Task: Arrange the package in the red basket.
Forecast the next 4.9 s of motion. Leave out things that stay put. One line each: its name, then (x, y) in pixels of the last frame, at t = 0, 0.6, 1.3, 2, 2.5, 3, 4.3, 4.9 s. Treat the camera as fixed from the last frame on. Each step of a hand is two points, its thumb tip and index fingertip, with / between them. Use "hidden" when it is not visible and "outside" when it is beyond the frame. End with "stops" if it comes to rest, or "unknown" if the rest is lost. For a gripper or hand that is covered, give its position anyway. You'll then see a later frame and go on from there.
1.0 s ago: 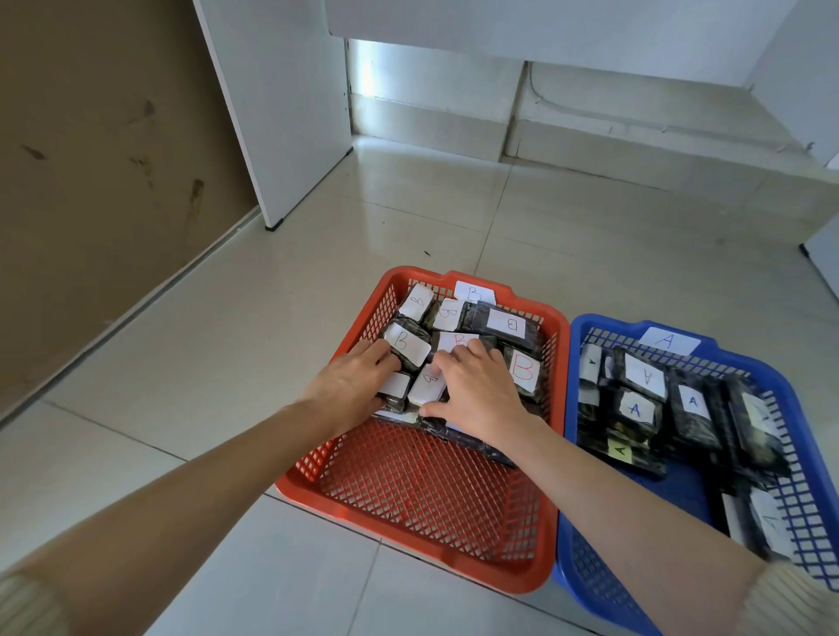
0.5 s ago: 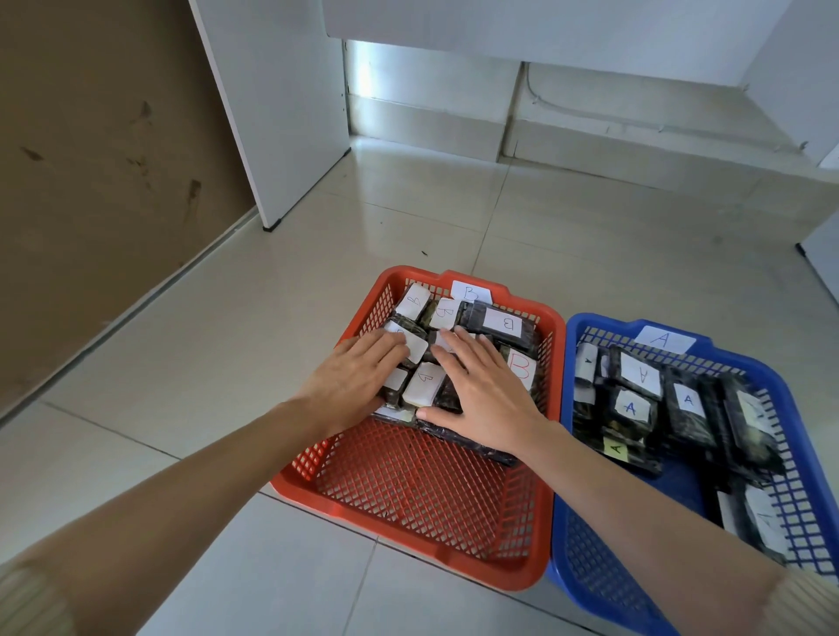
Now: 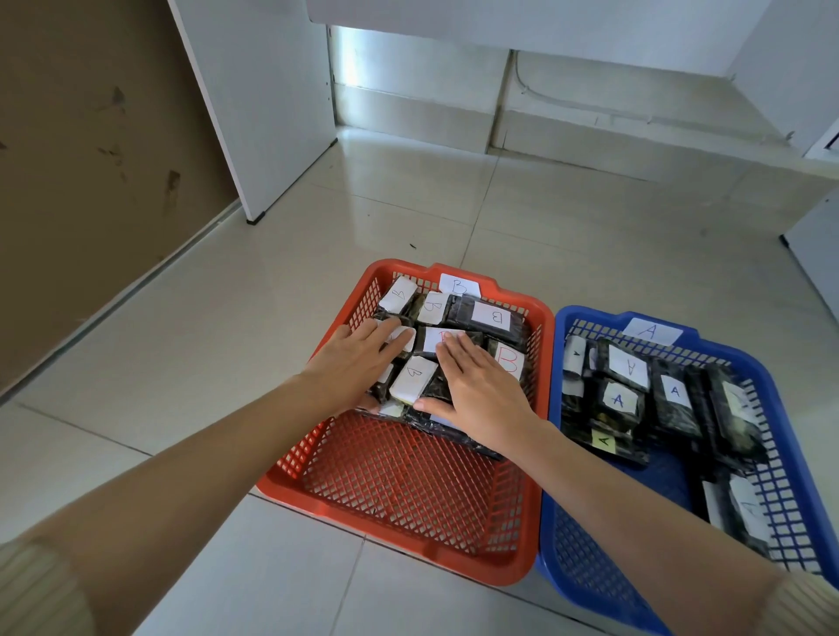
left hand: (389, 402)/(413, 320) (379, 332)/(393, 297) (385, 325)/(399, 307) (399, 407)/(421, 375) (401, 412)/(421, 374) (411, 397)/(397, 325) (387, 348)/(390, 332) (360, 400)/(374, 378)
right hand: (417, 399)/(439, 334) (431, 354)/(436, 332) (462, 356)/(437, 336) (455, 351)/(448, 325) (454, 350)/(456, 326) (457, 351)/(454, 325) (438, 354)/(440, 323) (422, 359)/(423, 332)

